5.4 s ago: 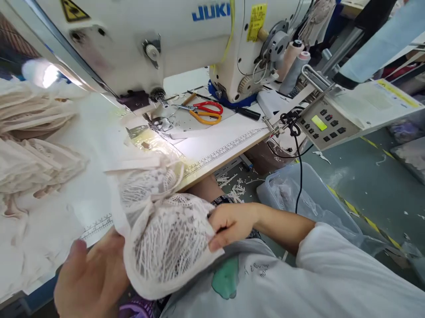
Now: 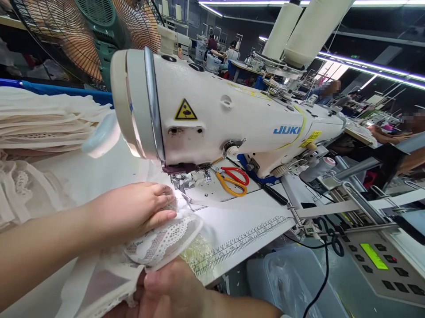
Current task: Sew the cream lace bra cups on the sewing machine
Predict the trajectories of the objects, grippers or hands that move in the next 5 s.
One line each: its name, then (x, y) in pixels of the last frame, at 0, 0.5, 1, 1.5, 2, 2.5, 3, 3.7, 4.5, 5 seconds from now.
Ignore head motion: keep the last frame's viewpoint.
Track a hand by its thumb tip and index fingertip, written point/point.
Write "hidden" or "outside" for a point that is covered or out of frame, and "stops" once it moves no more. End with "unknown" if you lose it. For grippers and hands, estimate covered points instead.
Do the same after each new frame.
cream lace bra: (143, 256) (142, 248) (135, 261) (141, 269) (137, 273) (132, 261) (129, 239) (120, 225) (133, 209) (142, 235)
right hand: (138, 293)/(112, 253) (130, 284)/(110, 258) outside/(100, 293) (194, 222)/(185, 224) (191, 223)/(190, 227) (192, 230)/(188, 231) (185, 223)/(180, 211) (191, 226)/(177, 197) (181, 238)/(179, 222) (171, 237)/(172, 243)

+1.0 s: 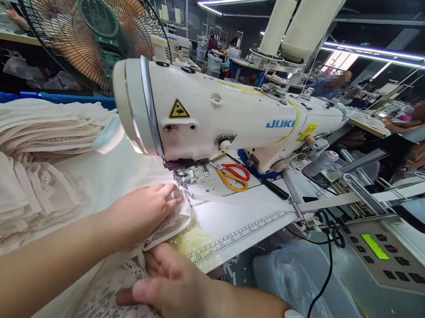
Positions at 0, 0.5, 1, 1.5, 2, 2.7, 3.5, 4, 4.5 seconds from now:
cream lace bra: (143, 247) (148, 256) (145, 260) (140, 249) (137, 230) (129, 218) (139, 203) (148, 227) (154, 224)
left hand: (163, 206)/(180, 201) (163, 254)/(168, 262) (163, 250)/(182, 224) (166, 236)/(183, 224) (157, 210)/(178, 210) (151, 181)/(172, 186) (160, 205)/(152, 213) (140, 201)/(163, 191) (145, 198)/(169, 186)
right hand: (122, 302)/(113, 272) (196, 216)/(188, 217) (193, 216)/(193, 220) (194, 223)/(191, 224) (188, 216)/(184, 206) (193, 220)/(180, 193) (183, 229)/(181, 215) (175, 228)/(176, 234) (184, 217)/(182, 217)

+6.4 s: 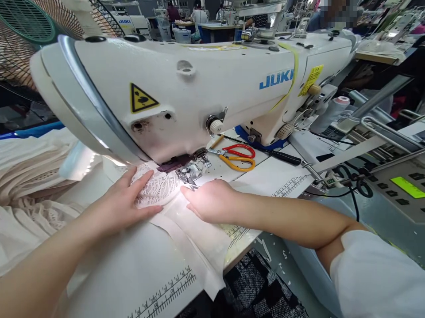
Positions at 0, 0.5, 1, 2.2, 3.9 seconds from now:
cream lace bra: (166, 196) (166, 194) (170, 198) (152, 178) (154, 173)
left hand: (157, 203)/(144, 175) (154, 191)/(141, 175) (157, 181)/(153, 183) (169, 203)/(174, 194) outside
right hand: (196, 209)/(185, 191) (204, 217)/(202, 212) (212, 220)/(212, 218) (194, 214)/(182, 185) (203, 218)/(203, 222)

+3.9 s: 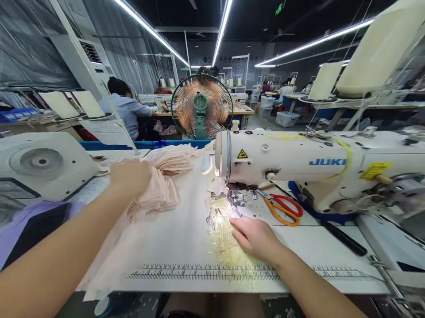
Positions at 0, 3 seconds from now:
cream lace bra: (143, 187) (196, 294)
left hand: (161, 163)/(152, 173) (180, 231)/(189, 224)
right hand: (237, 232)/(236, 236) outside

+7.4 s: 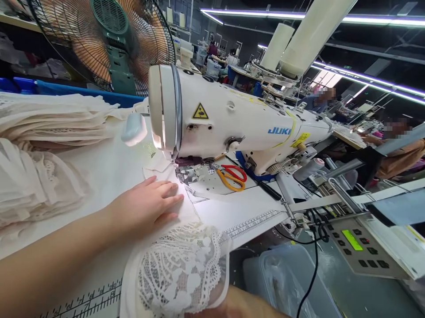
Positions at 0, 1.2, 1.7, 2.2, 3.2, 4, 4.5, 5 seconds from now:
cream lace bra: (174, 261) (159, 228) (158, 223) (150, 238) (147, 241) (144, 237) (137, 229) (133, 216)
left hand: (174, 212)/(181, 202) (178, 200)/(176, 193) (176, 195)/(172, 185) (176, 234)/(184, 234) (168, 235)/(176, 225) (172, 227)/(186, 219) (170, 208)/(180, 205) (158, 190)/(175, 190)
right hand: (185, 302)/(171, 303) (171, 268)/(125, 242) (168, 249)/(131, 223) (167, 282)/(162, 275) (184, 203)/(170, 194) (189, 225)/(188, 222) (182, 213)/(189, 209) (173, 212)/(181, 186)

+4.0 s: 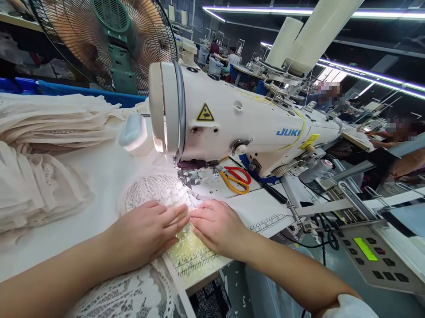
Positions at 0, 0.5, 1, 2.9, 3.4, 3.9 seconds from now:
cream lace bra: (146, 243) (139, 235) (134, 220) (155, 222) (159, 218) (157, 206)
left hand: (175, 232)/(189, 223) (173, 213)/(183, 208) (160, 193)/(178, 192) (165, 187)/(169, 187) (161, 185)/(169, 183) (152, 176)/(161, 174)
right hand: (192, 230)/(192, 226) (185, 217)/(193, 213) (175, 216)/(184, 188) (188, 221)/(183, 212) (187, 214)/(184, 209) (185, 211)/(183, 205)

